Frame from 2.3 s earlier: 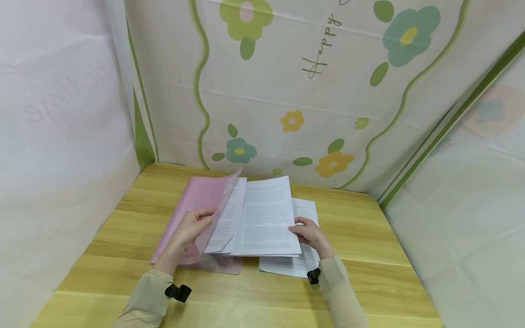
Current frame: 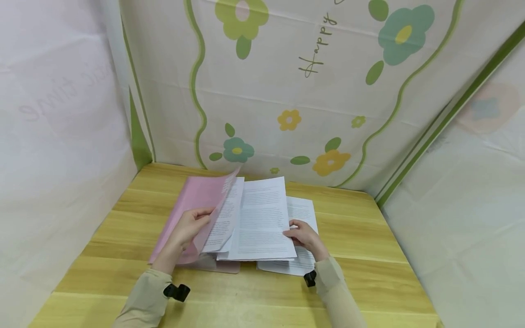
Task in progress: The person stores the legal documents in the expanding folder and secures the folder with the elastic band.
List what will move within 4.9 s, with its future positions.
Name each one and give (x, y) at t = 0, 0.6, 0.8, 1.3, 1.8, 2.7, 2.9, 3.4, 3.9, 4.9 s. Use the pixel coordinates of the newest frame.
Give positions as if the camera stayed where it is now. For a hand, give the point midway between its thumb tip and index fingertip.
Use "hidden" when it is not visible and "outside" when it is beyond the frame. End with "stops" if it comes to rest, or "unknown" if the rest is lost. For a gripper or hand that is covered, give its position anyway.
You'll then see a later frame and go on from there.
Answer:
stack of printed white documents: (257, 220) (251, 219) (251, 221) (249, 219) (247, 218) (246, 219) (245, 218) (245, 218) stops
right hand: (285, 233) (279, 229) (278, 228) (275, 228) (271, 228) (263, 225) (262, 225) (257, 225) (255, 226) (245, 225)

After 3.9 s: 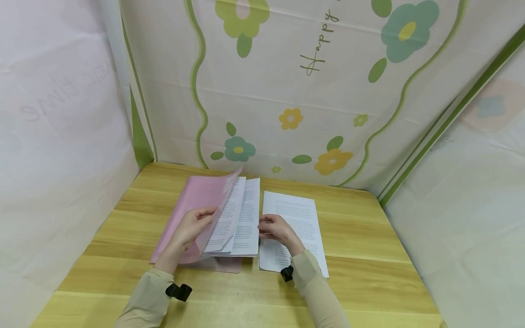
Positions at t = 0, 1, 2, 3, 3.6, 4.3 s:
stack of printed white documents: (245, 218) (242, 219) (240, 223) stops
right hand: (257, 225) (247, 225) (238, 227) (241, 225) (257, 228) (280, 230)

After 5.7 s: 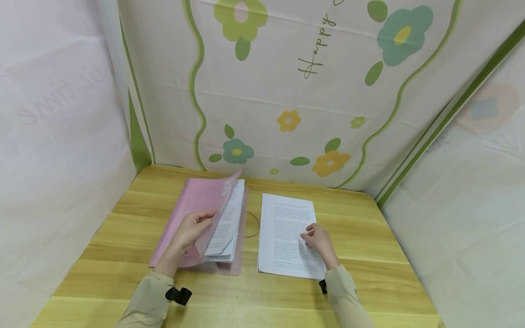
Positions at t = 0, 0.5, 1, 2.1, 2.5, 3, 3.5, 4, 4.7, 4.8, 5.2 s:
right hand: (306, 236) (307, 238) (311, 238) (313, 244) (312, 242) (310, 241) (312, 242) (315, 242) (317, 240) stops

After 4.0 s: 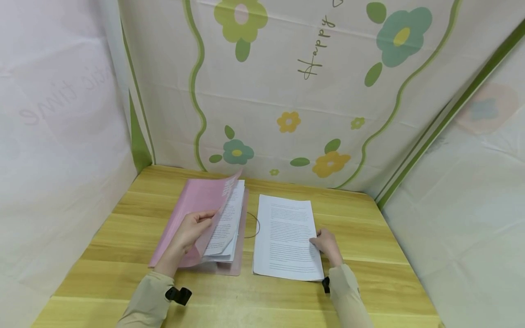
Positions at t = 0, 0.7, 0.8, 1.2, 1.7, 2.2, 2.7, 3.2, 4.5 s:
stack of printed white documents: (286, 236) (287, 235) (287, 235) (289, 230) (291, 229) (290, 226) (290, 222) (286, 223) (272, 224)
right hand: (315, 242) (316, 240) (316, 240) (317, 238) (318, 235) (318, 233) (319, 230) (314, 230) (299, 231)

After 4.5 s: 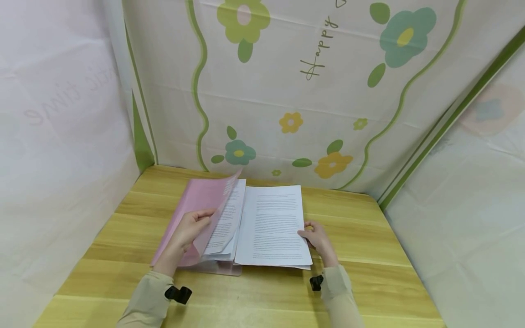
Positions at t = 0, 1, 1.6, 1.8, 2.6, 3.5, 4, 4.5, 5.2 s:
stack of printed white documents: (273, 225) (271, 225) (273, 224) (271, 226) (266, 225) (258, 223) (257, 224) (256, 224) (253, 227)
right hand: (300, 232) (299, 233) (300, 232) (299, 233) (294, 232) (286, 228) stops

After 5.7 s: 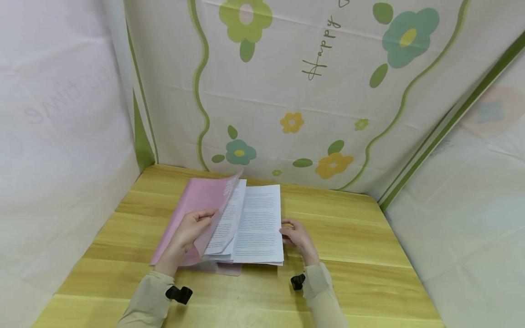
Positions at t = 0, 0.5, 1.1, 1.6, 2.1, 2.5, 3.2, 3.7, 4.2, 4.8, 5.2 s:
stack of printed white documents: (251, 224) (249, 226) (248, 224) (248, 224) (248, 223) (247, 224) (245, 223) (245, 224) (243, 224) stops
right hand: (280, 227) (275, 227) (272, 226) (269, 225) (265, 224) (261, 224) (255, 225) (252, 224) (250, 223) (245, 223) (243, 224)

